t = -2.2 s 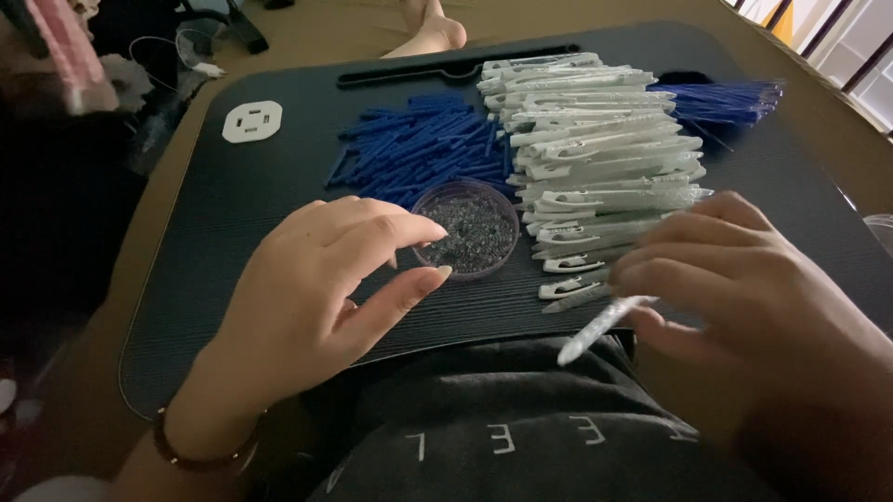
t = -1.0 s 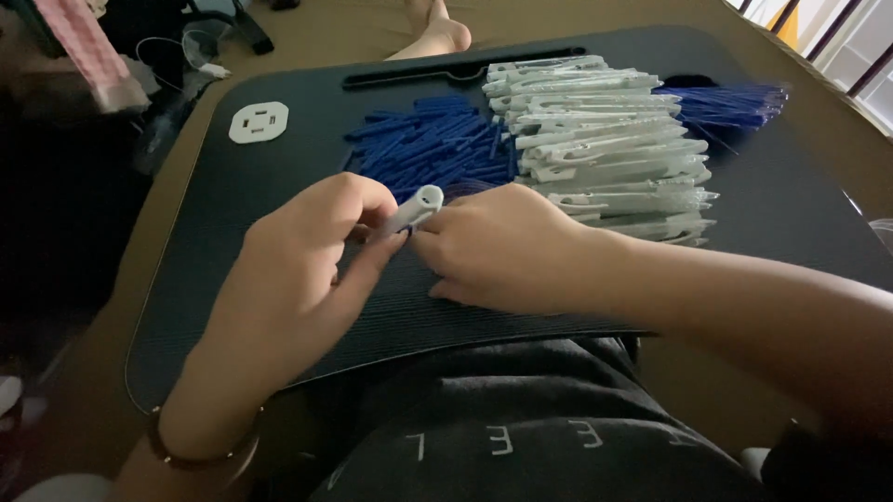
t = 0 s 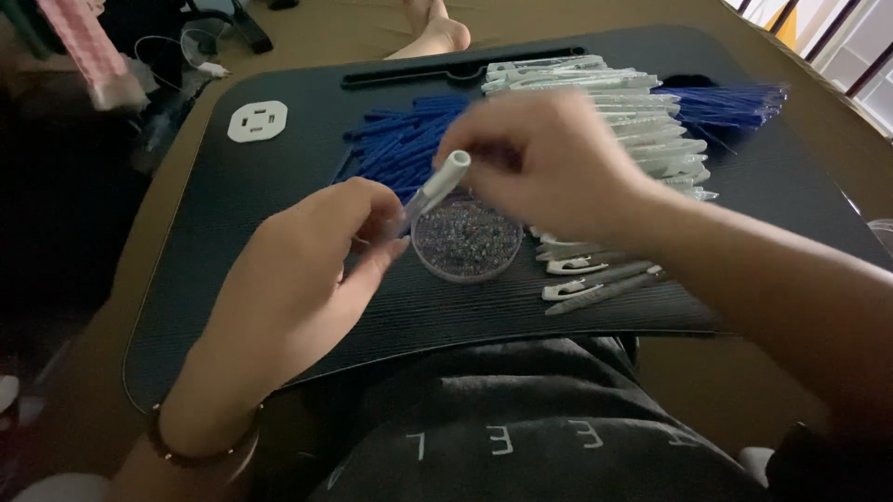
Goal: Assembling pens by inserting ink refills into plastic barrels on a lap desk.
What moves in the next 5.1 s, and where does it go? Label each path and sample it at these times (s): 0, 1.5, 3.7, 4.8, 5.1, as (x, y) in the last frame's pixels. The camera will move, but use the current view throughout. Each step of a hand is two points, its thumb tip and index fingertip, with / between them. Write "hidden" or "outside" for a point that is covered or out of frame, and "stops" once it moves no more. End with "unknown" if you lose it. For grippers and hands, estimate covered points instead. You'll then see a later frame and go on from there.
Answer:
clear pen barrel with white clip: (417, 206) (394, 178) (403, 188) (408, 196) (408, 198)
blue plastic pen plunger: hidden hidden hidden (510, 38) (482, 78)
thin blue ink refill: hidden hidden (650, 101) (463, 99) (500, 57)
left hand: (401, 253)/(398, 225) (386, 231)/(383, 205) (389, 241)/(386, 207) (396, 246)/(393, 216) (397, 248)/(394, 217)
right hand: (460, 170)/(454, 168) (470, 163)/(468, 167) (677, 38)/(681, 26) (543, 193)/(472, 95) (506, 234)/(449, 136)

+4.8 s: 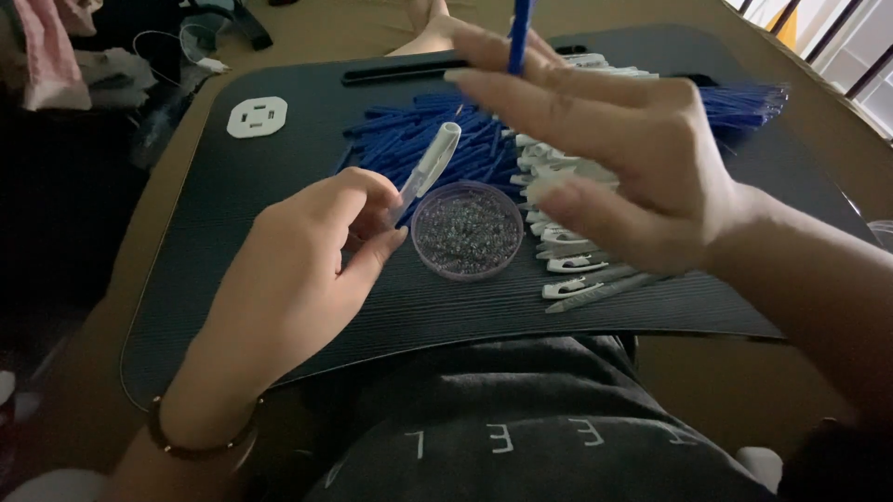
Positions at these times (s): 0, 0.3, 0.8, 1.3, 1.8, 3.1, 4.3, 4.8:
clear pen barrel with white clip: (412, 191) (412, 193) (409, 195) (411, 193) (413, 197) (430, 212) (426, 214) (449, 223)
blue plastic pen plunger: (519, 31) (490, 71) (457, 88) (513, 59) (511, 88) (513, 148) (519, 161) (524, 175)
thin blue ink refill: (470, 92) (508, 50) (405, 204) (405, 204) (407, 207) (422, 218) (416, 220) (434, 232)
left hand: (399, 241)/(397, 211) (400, 243)/(398, 212) (404, 245)/(396, 214) (403, 245)/(398, 217) (401, 247)/(398, 221) (401, 252)/(418, 226) (401, 248)/(432, 195) (419, 262)/(450, 211)
right hand: (550, 189)/(479, 88) (511, 230)/(455, 130) (488, 245)/(426, 153) (548, 99)/(559, 36) (550, 95)/(559, 55) (505, 168)/(492, 140) (555, 167)/(544, 140) (543, 191)/(543, 164)

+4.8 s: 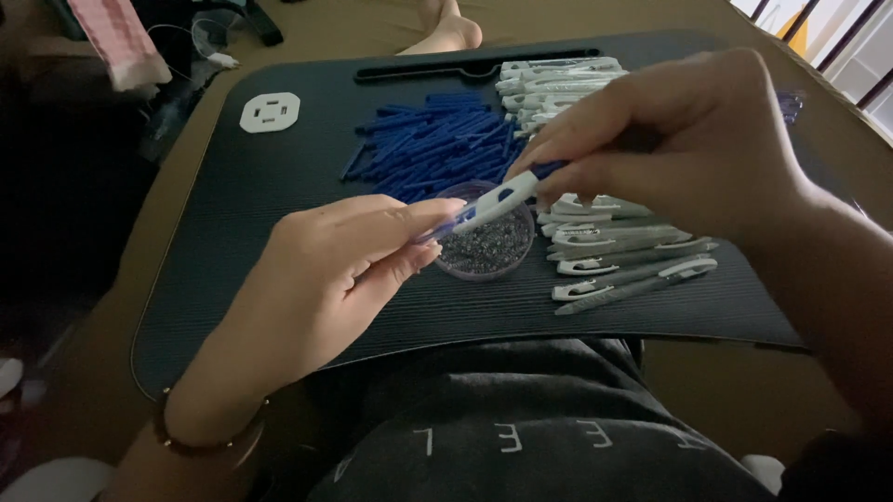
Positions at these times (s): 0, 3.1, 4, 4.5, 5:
clear pen barrel with white clip: (636, 287) (636, 287) (654, 305) (560, 363) (487, 304)
left hand: (431, 259)/(464, 208) (446, 258)/(446, 177) (447, 258)/(448, 179) (456, 271)/(459, 196) (462, 328)/(495, 286)

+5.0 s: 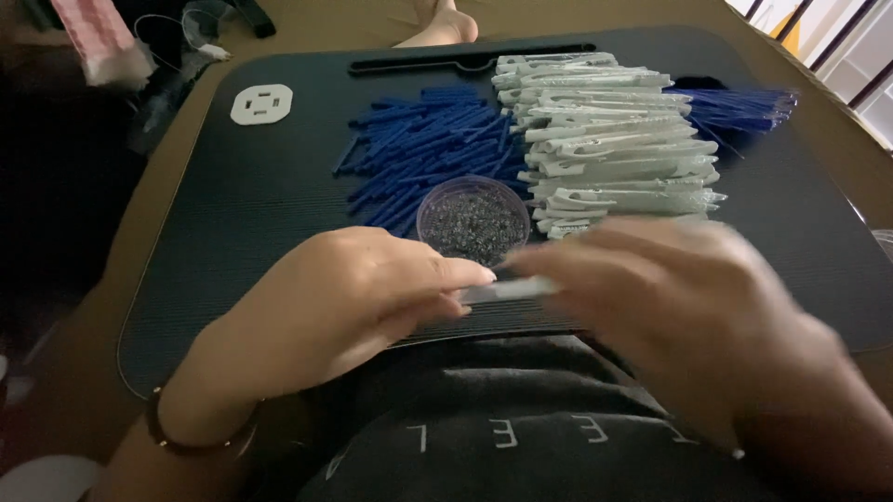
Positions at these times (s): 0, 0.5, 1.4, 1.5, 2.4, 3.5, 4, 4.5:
clear pen barrel with white clip: (481, 293) (452, 229) (434, 200) (435, 200) (436, 200) (411, 192) (413, 198) (419, 212)
left hand: (456, 321)/(489, 280) (431, 264)/(439, 231) (421, 230)/(418, 203) (423, 231)/(420, 202) (420, 236)/(421, 200) (404, 218)/(393, 201) (404, 229)/(400, 208) (415, 246)/(413, 214)
right hand: (566, 304)/(546, 259) (718, 88)/(710, 73) (474, 160)/(473, 152) (470, 164)/(473, 155) (464, 226)/(467, 209) unknown

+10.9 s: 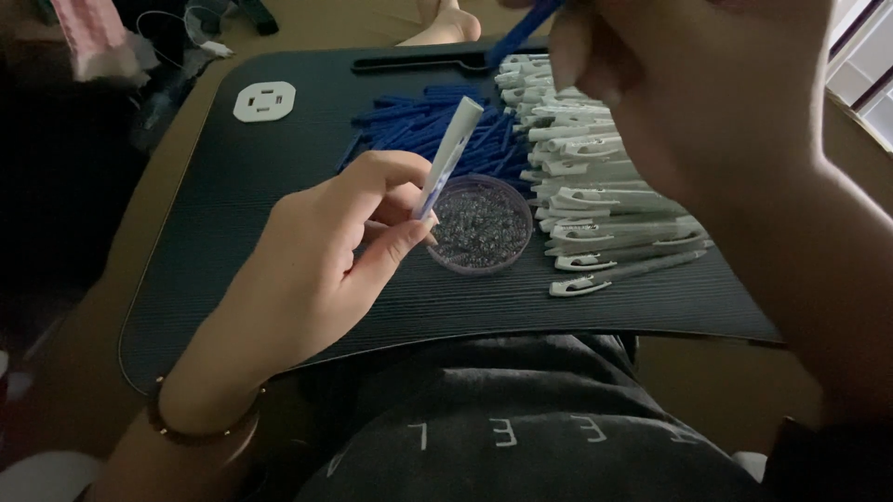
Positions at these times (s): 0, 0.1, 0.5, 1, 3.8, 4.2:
clear pen barrel with white clip: (431, 191) (433, 192) (435, 193) (443, 218) hidden hidden
blue plastic pen plunger: hidden (528, 53) (517, 68) (533, 63) hidden hidden
thin blue ink refill: (433, 191) (433, 194) (435, 194) (442, 222) hidden hidden
left hand: (430, 233)/(432, 192) (431, 233)/(434, 190) (429, 235)/(436, 193) (417, 267)/(450, 255) (428, 250)/(421, 157) (433, 250)/(427, 156)

